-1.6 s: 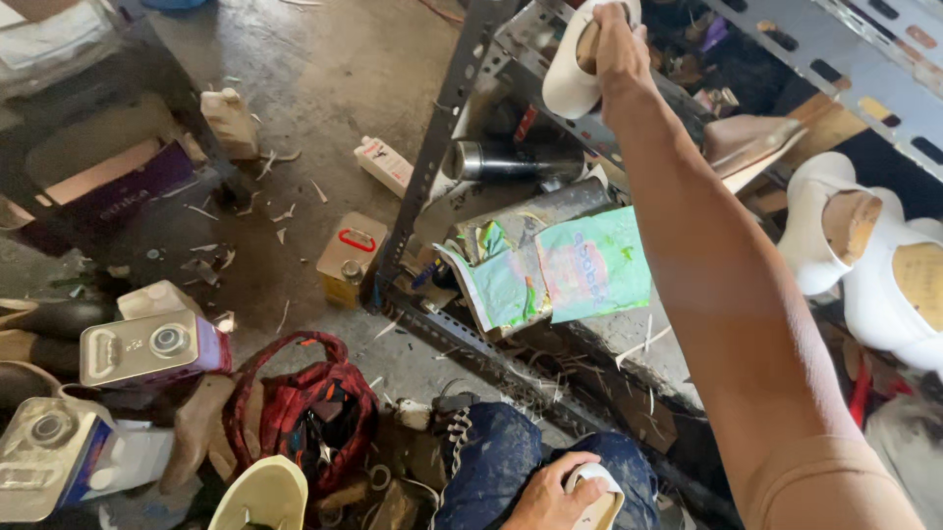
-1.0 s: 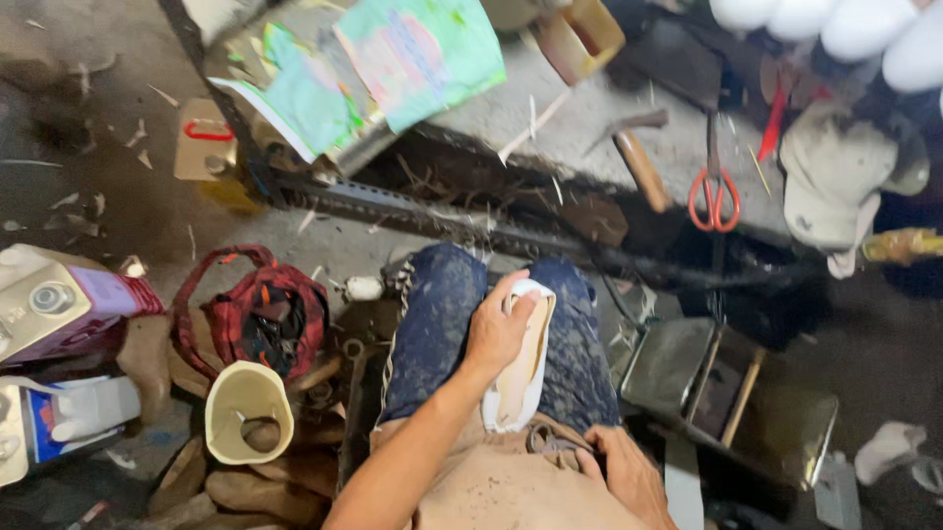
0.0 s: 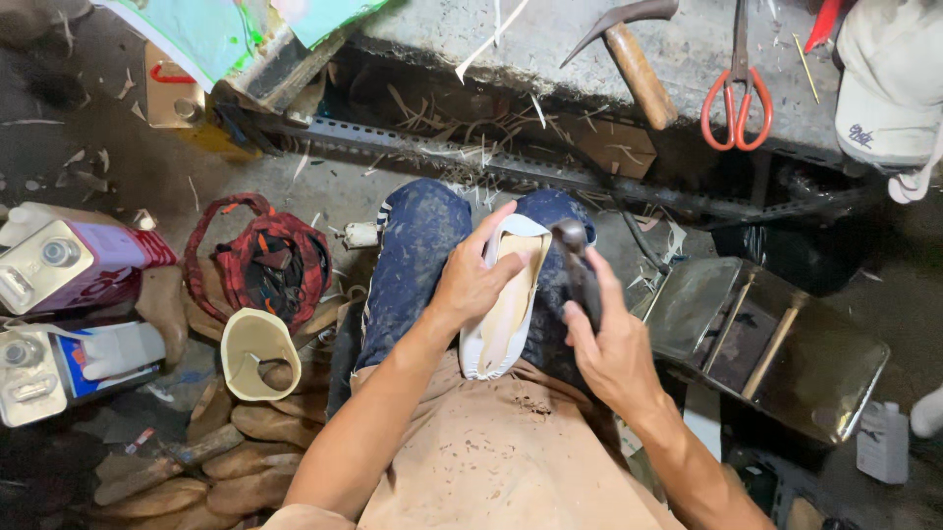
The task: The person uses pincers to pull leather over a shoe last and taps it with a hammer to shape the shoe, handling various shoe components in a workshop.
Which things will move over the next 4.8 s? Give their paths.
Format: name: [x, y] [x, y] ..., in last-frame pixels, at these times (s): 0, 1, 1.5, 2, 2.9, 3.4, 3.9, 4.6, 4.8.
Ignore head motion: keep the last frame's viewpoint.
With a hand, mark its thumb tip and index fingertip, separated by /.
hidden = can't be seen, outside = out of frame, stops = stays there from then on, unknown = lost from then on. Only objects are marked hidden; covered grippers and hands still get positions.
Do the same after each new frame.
white shoe upper on wooden last: [501, 299] [508, 291] [499, 295] [502, 294] [518, 281] [514, 285] [513, 295] stops
metal lasting pincers: [579, 272] [550, 389] [550, 389] [550, 389] [550, 389] [550, 389] hidden hidden hidden
wooden-handled cobbler hammer: [632, 59] [632, 59] [632, 59] [632, 59] [632, 59] [652, 38] [757, 54] [762, 72] [762, 72]
left hand: [524, 257]/[515, 203] [496, 336]/[476, 278] [532, 336]/[524, 293] [518, 289]/[510, 287] [495, 301]/[482, 260] [490, 308]/[477, 265] [487, 316]/[474, 269] stops
right hand: [572, 312]/[586, 250] [563, 284]/[561, 249] [536, 297]/[545, 290] [532, 282]/[542, 277] [677, 131]/[665, 120] [647, 77]/[664, 50] [750, 89]/[772, 60] [645, 57]/[639, 57] [647, 38]/[643, 23]

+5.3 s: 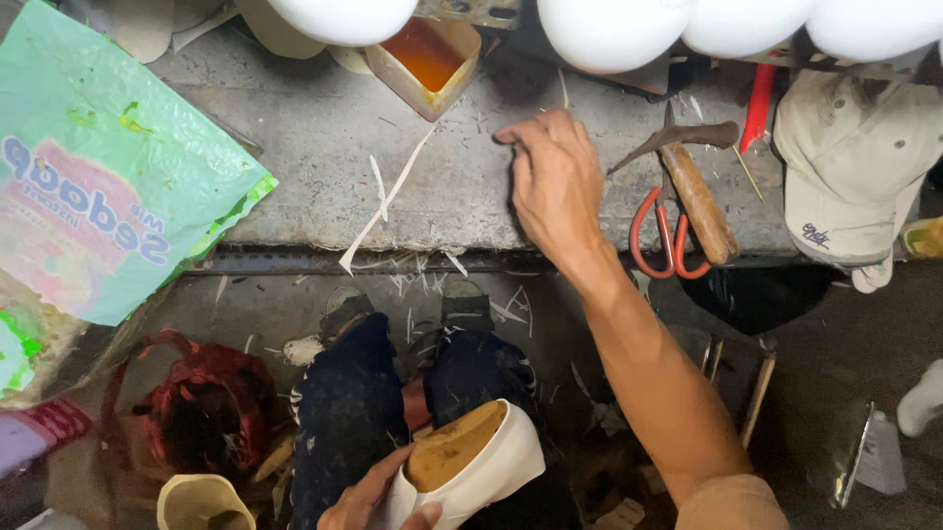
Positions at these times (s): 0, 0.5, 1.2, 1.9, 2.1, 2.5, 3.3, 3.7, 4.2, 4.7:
white shoe upper on wooden last: [466, 465] [467, 463] [471, 461] [469, 460] [472, 459] [466, 464] [447, 486] stops
small shoe tack: hidden hidden hidden hidden hidden [519, 301] [454, 507] [453, 508] [434, 508] [434, 500]
left hand: [432, 503]/[413, 442] [432, 506]/[416, 441] [437, 508]/[418, 436] [436, 499]/[414, 436] [438, 495]/[415, 435] [438, 507]/[420, 441] [442, 525]/[411, 458] [444, 527]/[411, 460] [429, 527]/[407, 457] [429, 518]/[405, 445]
right hand: [529, 150]/[502, 137] [577, 128]/[563, 101] [601, 122]/[576, 116] [564, 152]/[551, 136] [523, 158]/[524, 149] [523, 307]/[529, 318] [465, 507]/[467, 508] [464, 507]/[468, 513] [437, 513]/[450, 513] [523, 418]/[525, 421]

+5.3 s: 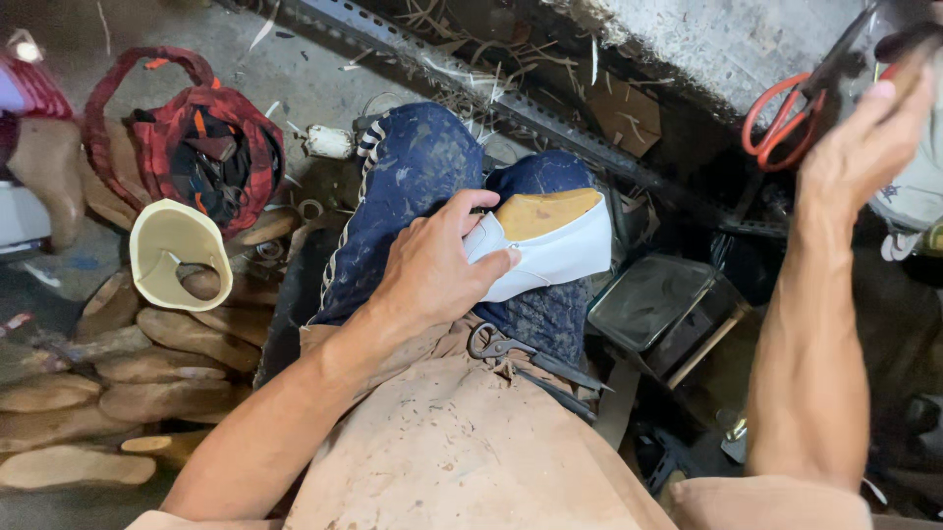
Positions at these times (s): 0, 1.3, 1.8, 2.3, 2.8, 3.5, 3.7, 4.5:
white shoe upper on wooden last: [528, 247] [528, 251] [532, 252] [525, 257] [528, 258] [514, 238] [489, 210] [507, 199]
metal lasting pincers: [530, 365] [530, 365] [530, 365] [530, 365] [530, 365] [530, 365] [530, 365] [549, 332]
wooden-handled cobbler hammer: [906, 66] [652, 303] [600, 295] [643, 314] [595, 312] [812, 82] [815, 72] [796, 161]
left hand: [514, 259]/[495, 201] [510, 262]/[496, 202] [510, 262]/[496, 201] [497, 264]/[497, 195] [491, 267]/[491, 196] [465, 284]/[476, 225] [443, 245]/[459, 181] [492, 219]/[507, 175]
right hand: [889, 89]/[931, 58] [621, 311]/[611, 330] [585, 307]/[585, 323] [616, 328]/[613, 317] [575, 329]/[576, 278] [777, 101]/[818, 68] [761, 115]/[803, 68] [553, 358]/[517, 333]

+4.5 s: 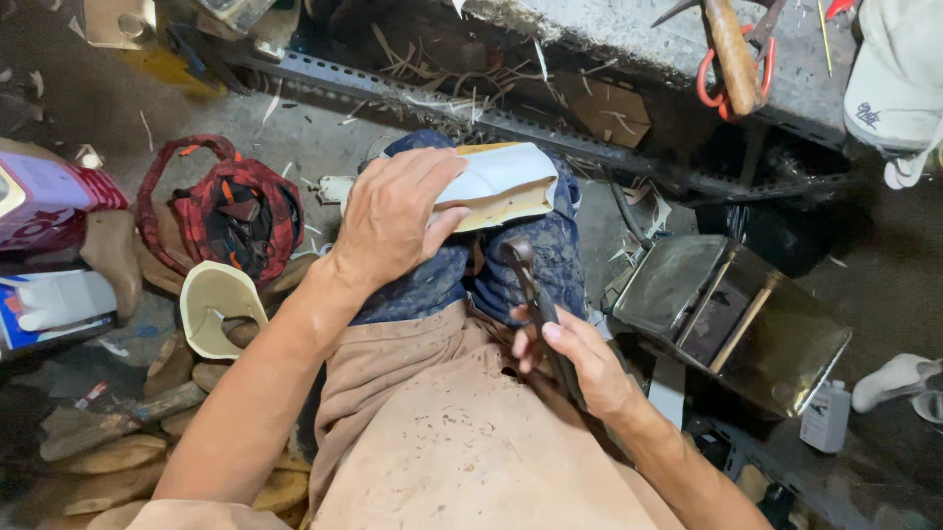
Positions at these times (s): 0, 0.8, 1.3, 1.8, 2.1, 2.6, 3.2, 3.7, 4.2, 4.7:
white shoe upper on wooden last: [471, 188] [480, 186] [482, 182] [489, 167] [492, 173] [492, 171] [496, 196] [500, 179] [494, 188] [498, 193]
metal lasting pincers: [542, 309] [513, 252] [516, 240] [514, 218] [516, 225] [515, 232] [516, 274] [534, 250] [518, 229] [590, 241]
left hand: [463, 209]/[466, 167] [460, 212]/[472, 177] [462, 214]/[475, 169] [476, 183]/[481, 145] [480, 188]/[485, 150] [473, 194]/[484, 146] [464, 240]/[494, 164] [506, 193]/[497, 151] [483, 207]/[495, 142] [495, 206]/[529, 145]
right hand: [545, 329]/[512, 315] [513, 287]/[525, 287] [531, 283]/[514, 277] [513, 255]/[514, 265] [519, 268]/[517, 285] [515, 271]/[509, 259] [512, 310]/[509, 292] [512, 293]/[522, 259] [526, 274]/[528, 225] [565, 278]/[608, 214]

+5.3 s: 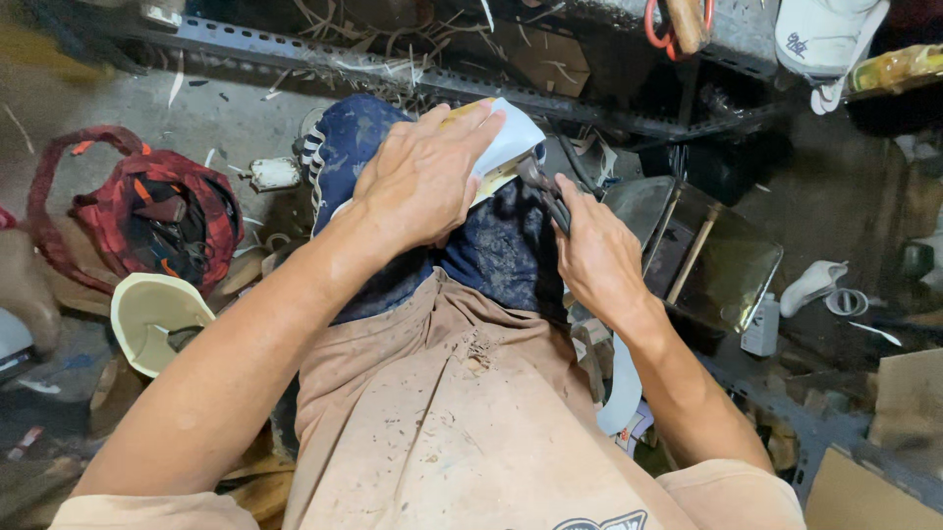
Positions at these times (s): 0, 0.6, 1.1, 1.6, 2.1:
left hand: [469, 189]/[500, 122] [468, 196]/[494, 125] [495, 170]/[492, 106] stops
right hand: [557, 220]/[560, 177] [544, 232]/[547, 209] [548, 239]/[556, 238] [583, 220]/[565, 179] [555, 231]/[561, 214]

